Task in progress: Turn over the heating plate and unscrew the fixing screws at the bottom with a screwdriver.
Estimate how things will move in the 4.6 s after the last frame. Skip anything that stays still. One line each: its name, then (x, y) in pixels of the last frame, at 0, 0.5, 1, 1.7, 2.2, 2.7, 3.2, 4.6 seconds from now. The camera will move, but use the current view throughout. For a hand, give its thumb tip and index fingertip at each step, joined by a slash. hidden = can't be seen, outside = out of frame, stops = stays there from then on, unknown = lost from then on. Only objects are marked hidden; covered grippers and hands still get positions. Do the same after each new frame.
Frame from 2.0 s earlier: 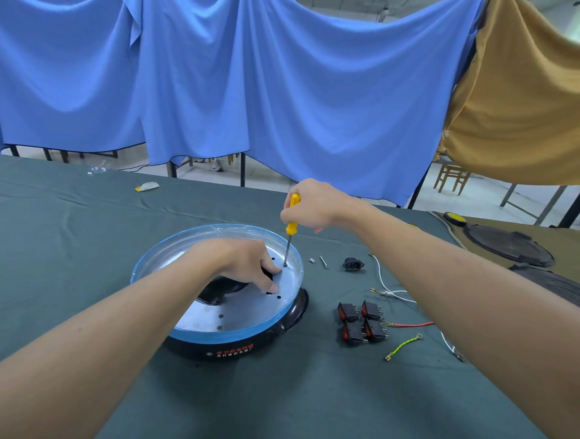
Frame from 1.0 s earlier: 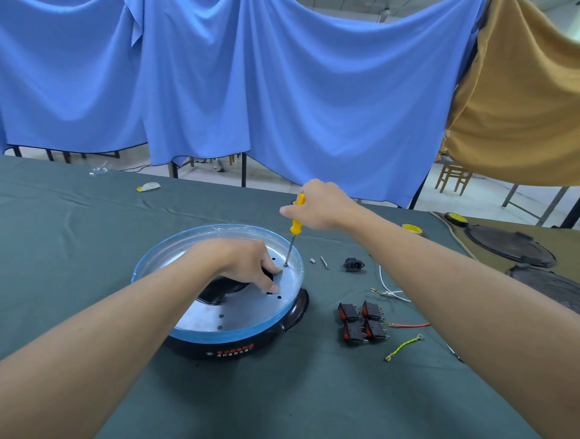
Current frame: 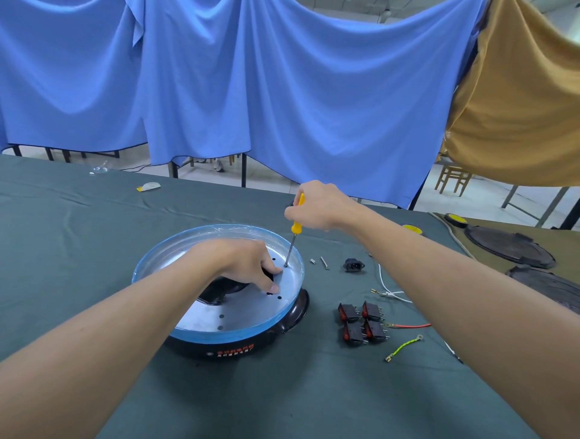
yellow-handled screwdriver: (296, 227) (298, 228) (294, 223) (291, 240) (282, 252) (280, 241) (313, 216) (319, 210)
long silver screw: (286, 265) (286, 265) (286, 265) hidden hidden (284, 264) (307, 242) hidden
right hand: (291, 212)/(304, 214) (297, 209)/(306, 215) (292, 210)/(298, 213) (283, 254)/(285, 252) (287, 257)/(290, 249) (285, 254)/(291, 245) (314, 232)/(318, 232) (303, 207)/(311, 231)

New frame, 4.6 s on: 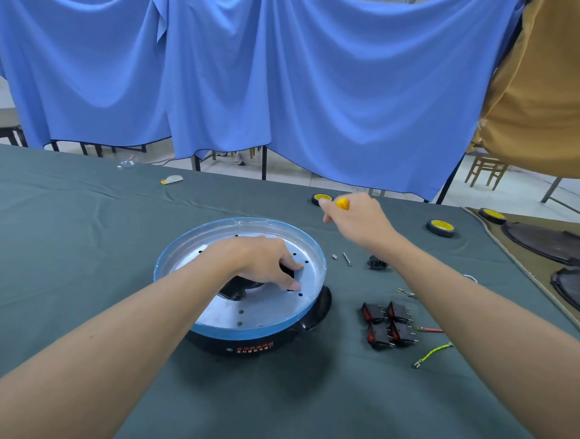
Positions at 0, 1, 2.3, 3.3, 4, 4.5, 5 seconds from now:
yellow-handled screwdriver: (343, 204) (341, 242) (310, 253) (311, 252) (310, 275) (322, 256) (317, 256)
round blue-rimmed heating plate with black base: (240, 283) (232, 263) (210, 289) (212, 290) (211, 287) (225, 285) (225, 286)
left hand: (301, 284)/(304, 267) (272, 230)/(249, 225) (271, 262)/(267, 237) (272, 262)/(267, 237) (270, 257)/(263, 240) (263, 276)/(257, 251) (257, 266)/(242, 256)
right hand: (326, 200)/(334, 225) (283, 211)/(297, 223) (309, 280)/(309, 276) (320, 260)/(322, 259) (281, 289)/(303, 295) (302, 266)/(324, 263) (307, 273)/(319, 267)

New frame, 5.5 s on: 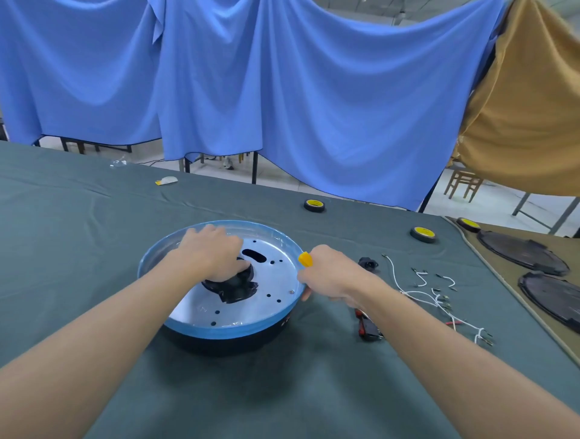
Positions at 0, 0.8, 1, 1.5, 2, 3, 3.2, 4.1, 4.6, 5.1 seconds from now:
yellow-handled screwdriver: (306, 260) (303, 246) (300, 244) (299, 243) (297, 242) (318, 205) (304, 216) (296, 223) (294, 225) (290, 227)
round blue-rimmed heating plate with black base: (223, 282) (228, 293) (227, 295) (225, 295) (226, 298) (223, 299) stops
long silver screw: (292, 291) (292, 291) (292, 291) (292, 291) (292, 291) (292, 291) (292, 291) (292, 291) (292, 291) (283, 265)
left hand: (248, 258)/(235, 251) (255, 275)/(256, 259) (259, 272)/(254, 256) (257, 263)/(253, 256) (242, 263)/(249, 257) (235, 265)/(247, 257) (230, 260)/(248, 259) (279, 264)/(274, 269) (278, 275)/(269, 265) (277, 274)/(274, 256)
right hand: (310, 275)/(308, 281) (305, 263)/(305, 260) (303, 259)/(293, 258) (303, 259)/(300, 260) (303, 256)/(298, 254) (305, 177)/(308, 183) (292, 193)/(296, 191) (287, 203)/(295, 208) (284, 208)/(295, 209) (283, 207)/(302, 213)

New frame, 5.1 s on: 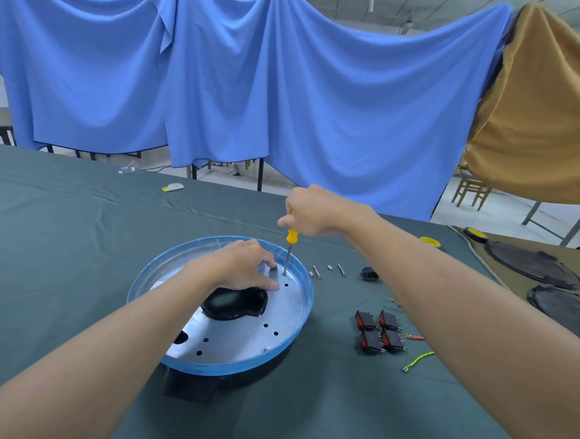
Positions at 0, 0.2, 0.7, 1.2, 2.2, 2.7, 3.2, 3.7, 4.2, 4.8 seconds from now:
left hand: (279, 283)/(277, 265) (280, 283)/(276, 267) (285, 285)/(261, 284) (287, 287)/(261, 285) (287, 287)/(260, 285) (286, 287)/(259, 286) (287, 287)/(264, 285) (287, 286)/(263, 284) stops
right hand: (285, 217)/(305, 223) (285, 226)/(292, 227) (290, 236)/(312, 243) (288, 242)/(295, 239) (276, 214)/(304, 220) (288, 215)/(295, 221) (285, 218)/(287, 218) (282, 217)/(297, 220) (279, 212)/(304, 220) (289, 217)/(296, 219)

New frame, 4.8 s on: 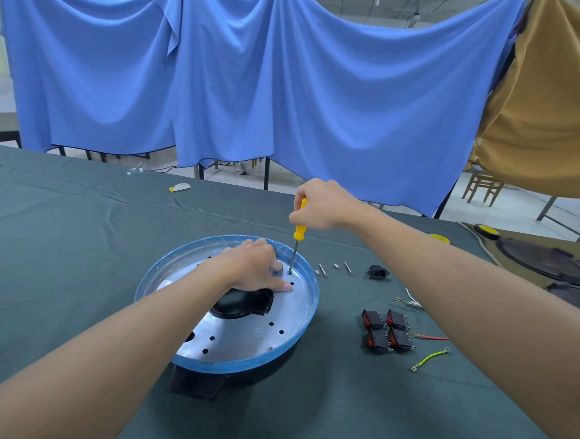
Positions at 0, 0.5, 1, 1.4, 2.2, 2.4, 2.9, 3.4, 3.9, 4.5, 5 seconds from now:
right hand: (293, 215)/(301, 217) (289, 215)/(304, 216) (290, 215)/(307, 218) (294, 216)/(309, 219) (294, 220)/(301, 224) (281, 215)/(304, 217) (287, 214)/(306, 218) (299, 220)/(306, 218) (290, 221)/(304, 219) (296, 217)/(307, 215) (290, 218)/(304, 215)

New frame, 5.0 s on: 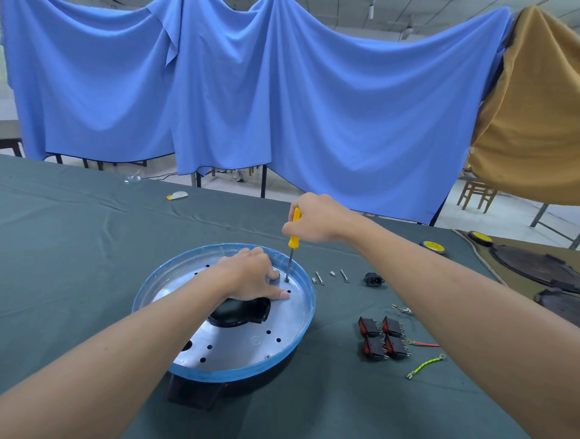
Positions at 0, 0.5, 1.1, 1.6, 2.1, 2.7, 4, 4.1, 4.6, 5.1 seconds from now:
yellow-handled screwdriver: (294, 241) (306, 207) (291, 264) (280, 268) (288, 266) stops
left hand: (288, 293)/(262, 292) (289, 293)/(261, 291) (289, 294)/(273, 288) (290, 294)/(273, 291) (289, 292)/(269, 290) (288, 292)/(269, 290) (289, 293)/(274, 290) stops
right hand: (287, 226)/(301, 224) (300, 189)/(313, 192) (279, 279)/(282, 272) (282, 284)/(288, 271) (286, 276)/(285, 270) (285, 271)/(284, 271) (279, 279)/(291, 271) (281, 276)/(288, 268) (289, 271)/(287, 273) (291, 268)/(280, 277)

